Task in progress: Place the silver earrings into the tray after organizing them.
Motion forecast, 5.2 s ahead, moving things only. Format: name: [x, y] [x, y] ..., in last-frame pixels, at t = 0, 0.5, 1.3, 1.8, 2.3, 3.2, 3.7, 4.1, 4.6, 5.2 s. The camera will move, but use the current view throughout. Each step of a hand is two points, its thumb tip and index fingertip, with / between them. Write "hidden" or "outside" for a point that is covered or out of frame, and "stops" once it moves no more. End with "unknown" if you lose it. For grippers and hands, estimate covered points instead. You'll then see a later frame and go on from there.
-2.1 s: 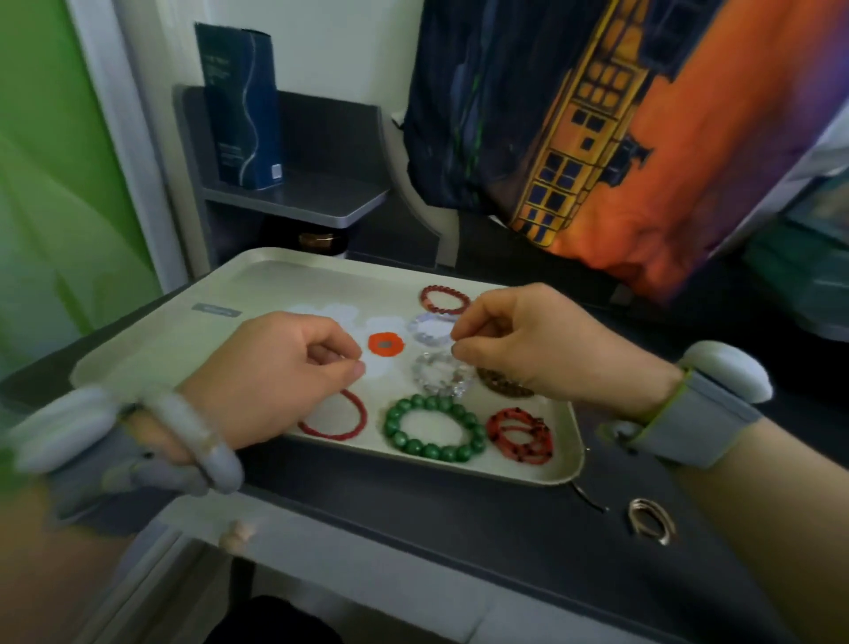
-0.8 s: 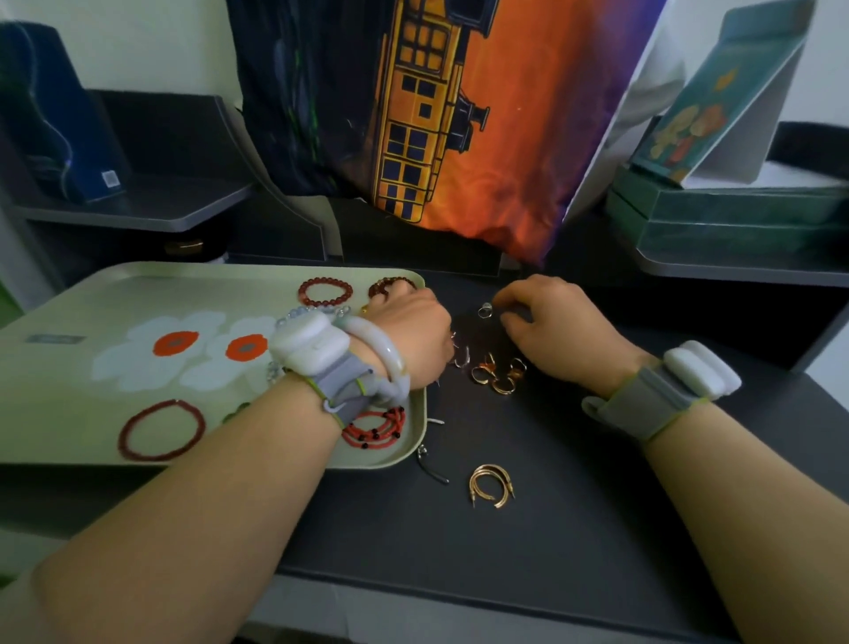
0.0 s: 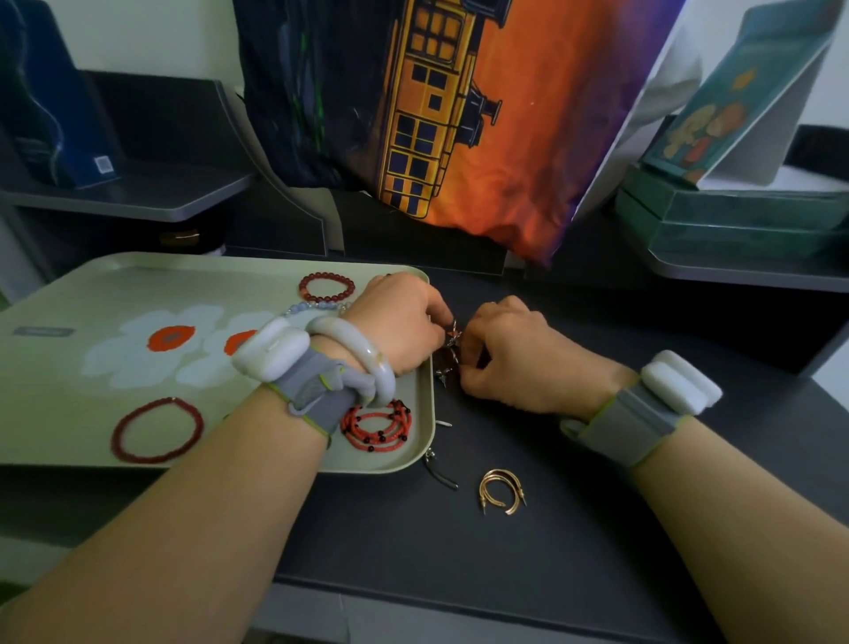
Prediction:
silver curved drop earring: [452, 348] [472, 326] [470, 305] [465, 277] [451, 288] [506, 273] [477, 287] [451, 274] [455, 291] [476, 267]
silver curved drop earring: [434, 461] [434, 461] [434, 461] [434, 461] [451, 450] [515, 294] [489, 292] [530, 278] [486, 275] [506, 263]
left hand: [442, 322]/[461, 309] [477, 318]/[485, 295] [466, 295]/[484, 279] [456, 287]/[461, 279] [459, 287]/[466, 283] [512, 278]/[520, 263] [483, 281]/[486, 284] [447, 258]/[468, 240] [457, 270]/[475, 259] [464, 274]/[467, 257]
right hand: [450, 369]/[459, 361] [468, 320]/[470, 331] [474, 306]/[486, 310] [432, 405]/[436, 406] [449, 419]/[449, 414] [487, 285]/[498, 292] [483, 301]/[474, 296] [510, 260]/[509, 261] [481, 285]/[472, 280] [496, 271]/[494, 285]

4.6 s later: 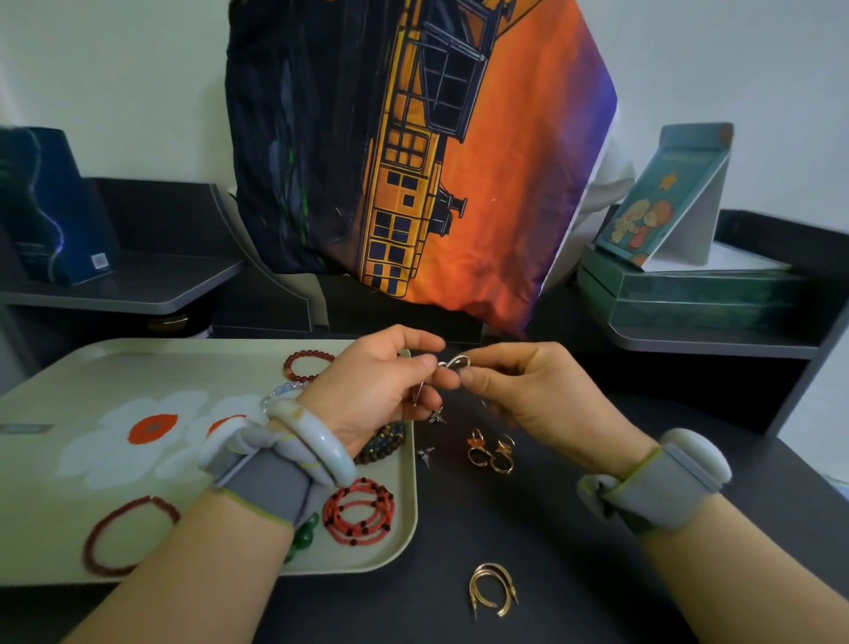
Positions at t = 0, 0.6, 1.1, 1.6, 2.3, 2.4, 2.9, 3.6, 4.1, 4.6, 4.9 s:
silver curved drop earring: [431, 376] [450, 352] [434, 369] [451, 354] [430, 347] [419, 348] [201, 391] [164, 456] [168, 454] [174, 456] [173, 460]
silver curved drop earring: [459, 361] [476, 348] [463, 362] [478, 346] [475, 345] [472, 351] [279, 380] [231, 459] [226, 462] [212, 473] [225, 470]
left hand: [434, 354]/[450, 343] [440, 358]/[442, 341] [428, 325]/[417, 325] [447, 354]/[451, 326] [424, 346]/[433, 332] [421, 349]/[425, 329] [211, 394]/[210, 392] [177, 430]/[175, 438] [179, 411]/[182, 440] stops
right hand: [456, 368]/[447, 363] [470, 353]/[468, 367] [456, 366]/[462, 385] [470, 351]/[468, 367] [465, 354]/[467, 359] [464, 356]/[463, 368] [252, 385]/[265, 385] [194, 428]/[216, 435] [207, 434]/[196, 435] [194, 464]/[185, 473] [211, 462]/[203, 462]

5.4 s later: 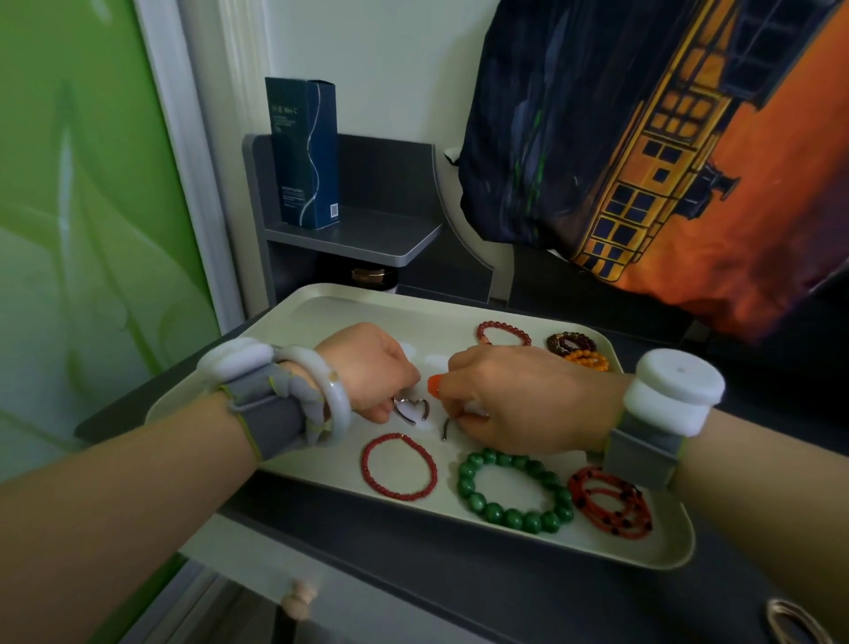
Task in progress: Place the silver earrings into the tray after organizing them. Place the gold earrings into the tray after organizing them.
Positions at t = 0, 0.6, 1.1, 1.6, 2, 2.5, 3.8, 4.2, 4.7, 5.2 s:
gold earring with pink heart: [723, 456] [723, 456] [723, 456] [739, 449] [748, 391] [744, 391] hidden [727, 378] [589, 345] [428, 346]
gold earring with pink heart: [766, 470] [766, 470] [766, 470] [759, 448] [763, 393] [748, 397] hidden [742, 382] [695, 395] [472, 358]
left hand: [418, 368]/[418, 385] [468, 352]/[471, 350] [746, 432]/[751, 414] [748, 419]/[751, 424] [739, 384]/[748, 376] [734, 392]/[768, 390] [778, 372]/[756, 390] [738, 354]/[741, 372] [588, 331]/[590, 346] [433, 328]/[423, 344]
right hand: [453, 412]/[445, 413] [670, 395]/[669, 399] [769, 437]/[756, 431] [749, 438]/[758, 441] [765, 391]/[776, 381] [745, 396]/[758, 388] [736, 403]/[742, 396] [744, 384]/[745, 377] [703, 393]/[700, 393] [467, 350]/[465, 351]

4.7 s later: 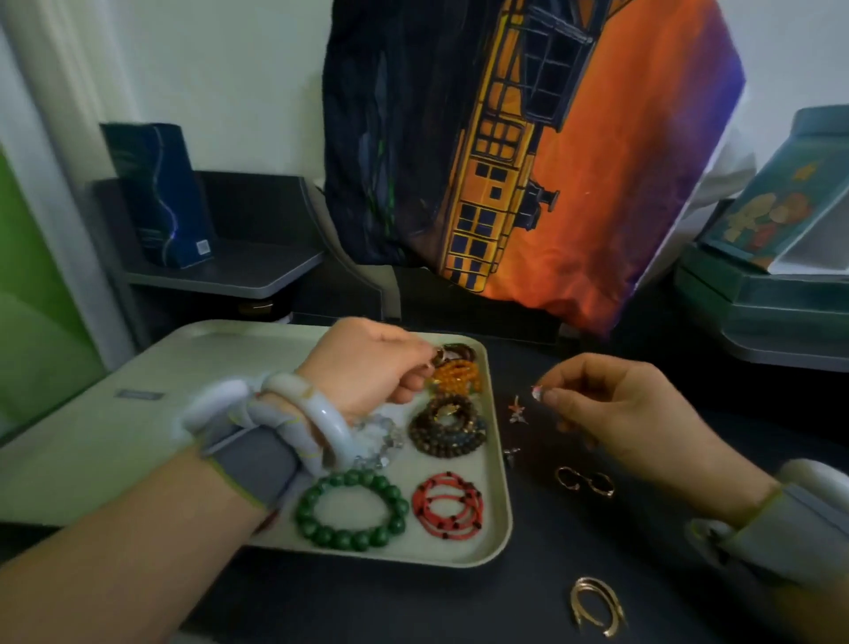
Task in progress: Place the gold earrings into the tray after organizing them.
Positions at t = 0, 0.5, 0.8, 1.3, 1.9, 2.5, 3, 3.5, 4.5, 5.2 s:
gold earring with pink heart: [438, 356] [302, 372] [307, 386] stops
gold earring with pink heart: [537, 393] [337, 380] [322, 388] [321, 387] [331, 388] stops
small gold hoop earring: [570, 478] [570, 478] [570, 478] [570, 478] [570, 478] [570, 478] [582, 471] [587, 412] [307, 342] [309, 363]
small gold hoop earring: [601, 485] [601, 485] [601, 485] [601, 485] [601, 485] [601, 485] [612, 482] [589, 415] [503, 375] [340, 365]
left hand: [435, 343]/[440, 356] [309, 354]/[299, 370] [321, 361]/[310, 377] [308, 361]/[299, 382] [310, 328]/[311, 337] [593, 461]/[600, 460] [576, 458]/[596, 454] [588, 408]/[595, 398] [310, 347]/[311, 339] [318, 347]/[319, 342]
right hand: [539, 390]/[534, 391] [333, 373]/[326, 374] [317, 382]/[310, 383] [318, 379]/[309, 381] [433, 385]/[429, 381] [606, 461]/[611, 460] [600, 476]/[614, 474] [588, 410]/[595, 417] [493, 377]/[495, 388] [333, 356]/[344, 348]

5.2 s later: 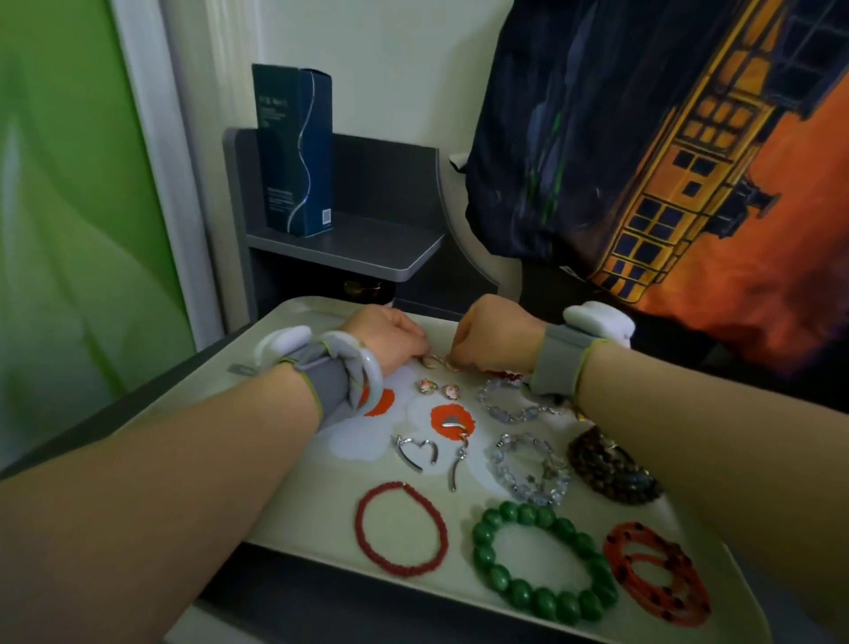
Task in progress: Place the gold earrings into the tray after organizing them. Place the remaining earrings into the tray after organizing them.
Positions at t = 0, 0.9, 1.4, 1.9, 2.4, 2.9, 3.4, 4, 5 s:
large gold open hoop earring: outside outside outside outside outside [843, 543] [829, 524] [603, 425] [430, 336]
large gold open hoop earring: outside outside outside outside outside outside [834, 529] [822, 475] [463, 342]
left hand: [432, 343]/[430, 336] [441, 358]/[445, 352] [687, 412]/[691, 397] outside outside [798, 508]/[839, 516] [805, 487]/[836, 485] [584, 412]/[598, 406] [433, 309]/[415, 321]
right hand: [445, 354]/[452, 346] [664, 391]/[665, 402] [795, 460]/[790, 470] [771, 475]/[767, 484] [774, 473]/[773, 483] [805, 491]/[814, 516] [796, 494]/[808, 504] [812, 467]/[805, 473] [457, 329]/[460, 326]

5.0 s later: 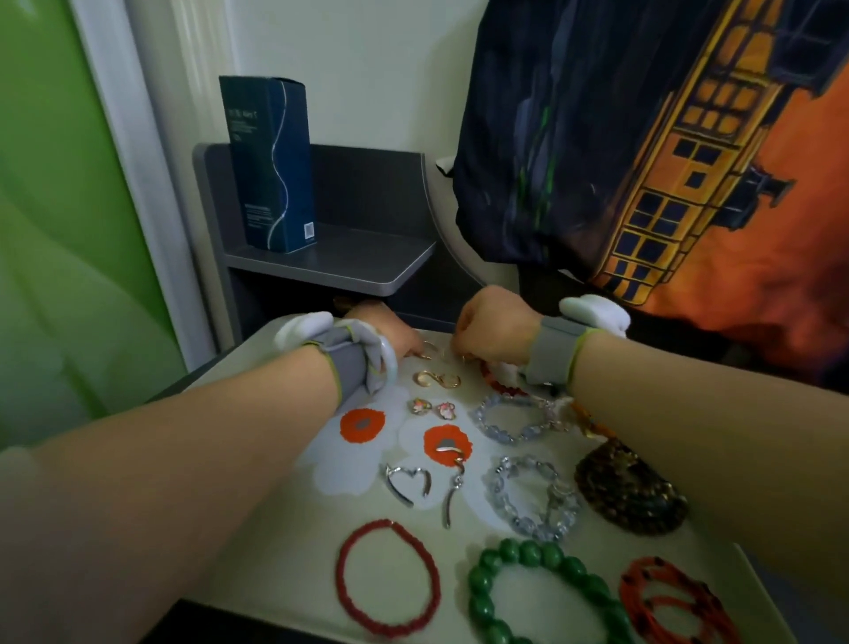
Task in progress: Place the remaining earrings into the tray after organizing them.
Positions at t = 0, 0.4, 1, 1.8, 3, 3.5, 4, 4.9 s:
small gold and pink earring: [707, 461] [707, 461] [707, 461] [712, 464] [661, 415] [466, 482] [247, 556] [267, 549]
small silver ring-shaped earring: [735, 430] [735, 430] [735, 430] [738, 436] [795, 445] [531, 476] [272, 551] [294, 554]
left hand: [426, 321]/[408, 335] [417, 345]/[406, 346] [595, 370]/[600, 361] [715, 455]/[727, 434] [655, 404]/[665, 394] [361, 481]/[370, 461] [271, 541]/[273, 533] [342, 495]/[331, 480]
right hand: [452, 342]/[456, 337] [471, 332]/[468, 333] [812, 431]/[805, 433] [773, 451]/[726, 422] [806, 457]/[778, 447] [532, 473]/[528, 486] [257, 549]/[255, 547] [560, 451]/[564, 464]

